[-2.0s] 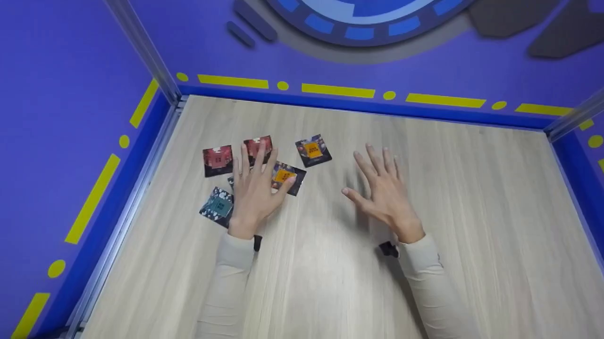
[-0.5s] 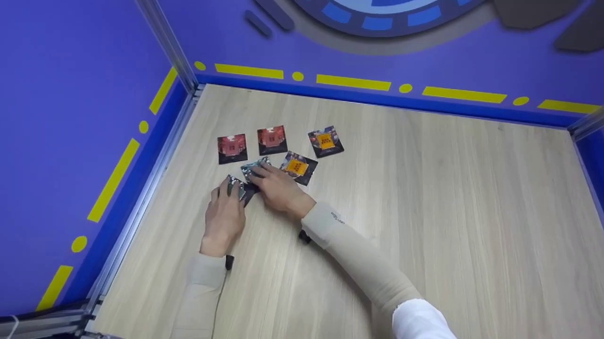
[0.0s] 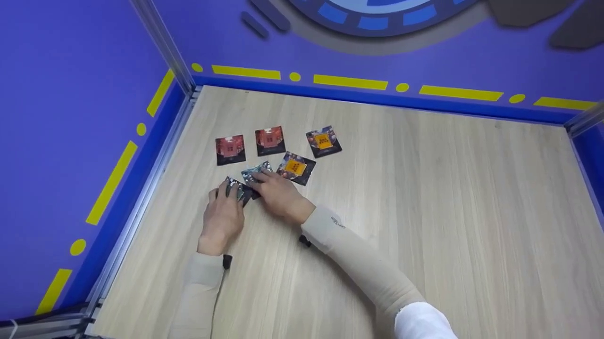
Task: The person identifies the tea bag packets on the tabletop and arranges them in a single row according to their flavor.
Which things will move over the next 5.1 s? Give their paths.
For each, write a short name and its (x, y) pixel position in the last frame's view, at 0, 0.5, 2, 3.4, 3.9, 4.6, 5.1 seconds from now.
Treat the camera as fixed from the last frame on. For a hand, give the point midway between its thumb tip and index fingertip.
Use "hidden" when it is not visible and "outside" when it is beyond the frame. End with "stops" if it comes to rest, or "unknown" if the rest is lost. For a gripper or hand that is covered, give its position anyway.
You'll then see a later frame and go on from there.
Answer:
teal tea bag packet: (259, 177) (266, 189) (348, 200) (460, 202) (473, 204) stops
teal tea bag packet: (233, 193) (234, 194) (237, 193) (237, 192) (237, 193) (268, 196) (295, 202)
left hand: (243, 195) (243, 194) (241, 195) (242, 195) (243, 195) (274, 201) (300, 207)
right hand: (260, 190) (270, 200) (347, 211) (457, 211) (471, 214) stops

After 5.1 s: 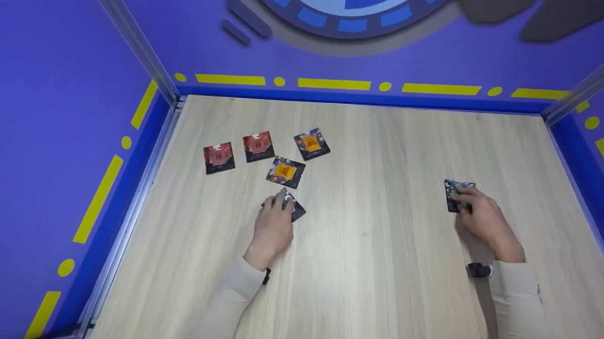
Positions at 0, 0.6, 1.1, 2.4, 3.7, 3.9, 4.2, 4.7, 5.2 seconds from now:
teal tea bag packet: (287, 206) (303, 204) (340, 198) (415, 193) (439, 195) (432, 194) stops
left hand: (293, 211) (312, 210) (348, 203) (421, 201) (438, 201) (428, 192) (404, 175) (356, 154) (332, 143)

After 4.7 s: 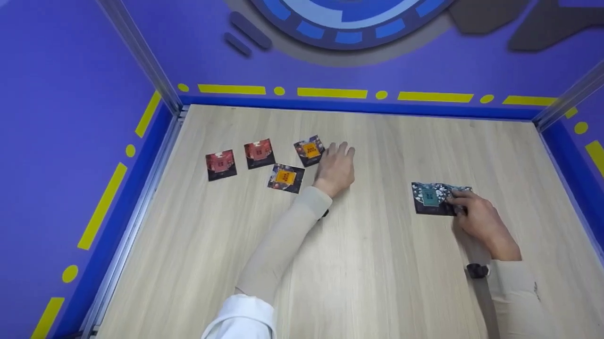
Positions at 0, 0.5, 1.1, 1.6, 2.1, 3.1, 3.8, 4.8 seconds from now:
orange-label tea bag packet: (311, 151) (311, 151) (312, 151) (319, 154) (331, 160) (363, 180) (389, 196) (397, 197)
left hand: (355, 160) (331, 149) (325, 154) (333, 160) (344, 167) (376, 187) (402, 204) (412, 206)

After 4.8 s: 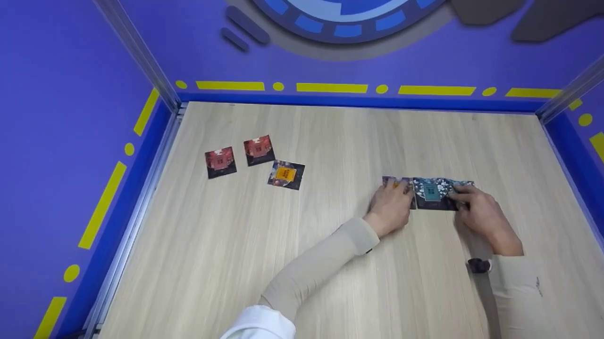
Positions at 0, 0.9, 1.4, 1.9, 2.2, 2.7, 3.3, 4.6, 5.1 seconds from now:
orange-label tea bag packet: (286, 174) (286, 174) (286, 174) (286, 174) (286, 175) (288, 175) (309, 177) (355, 187) (365, 191)
left hand: (413, 202) (377, 179) (338, 175) (311, 176) (302, 175) (300, 177) (322, 183) (363, 198) (373, 202)

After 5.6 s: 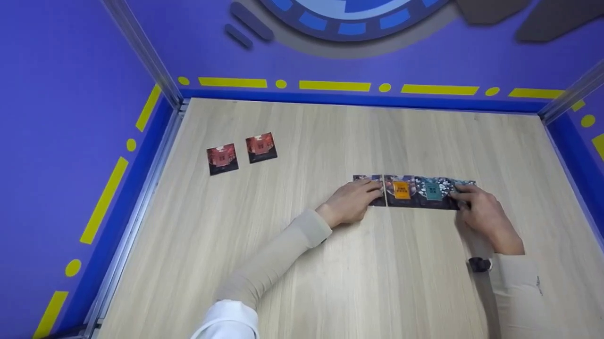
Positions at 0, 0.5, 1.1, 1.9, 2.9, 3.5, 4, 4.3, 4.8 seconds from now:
red tea bag packet: (261, 147) (261, 147) (261, 147) (261, 147) (261, 148) (272, 152) (284, 158) (296, 166) (312, 178)
left hand: (378, 200) (382, 198) (360, 183) (298, 153) (277, 150) (286, 156) (299, 164) (310, 172) (326, 186)

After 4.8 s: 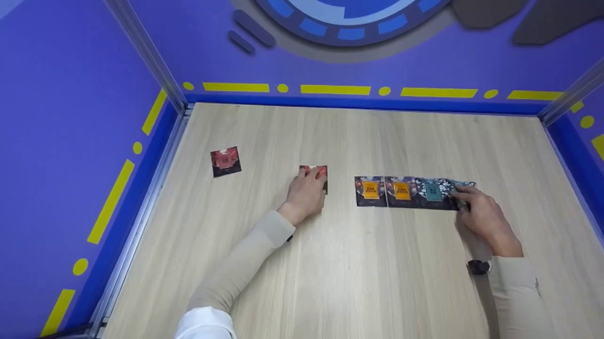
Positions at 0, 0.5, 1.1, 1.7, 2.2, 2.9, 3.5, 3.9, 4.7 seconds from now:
red tea bag packet: (313, 180) (324, 186) (338, 190) stops
left hand: (327, 187) (339, 194) (354, 198) (355, 198) (342, 188) (298, 176) (264, 168) (243, 164) (241, 167)

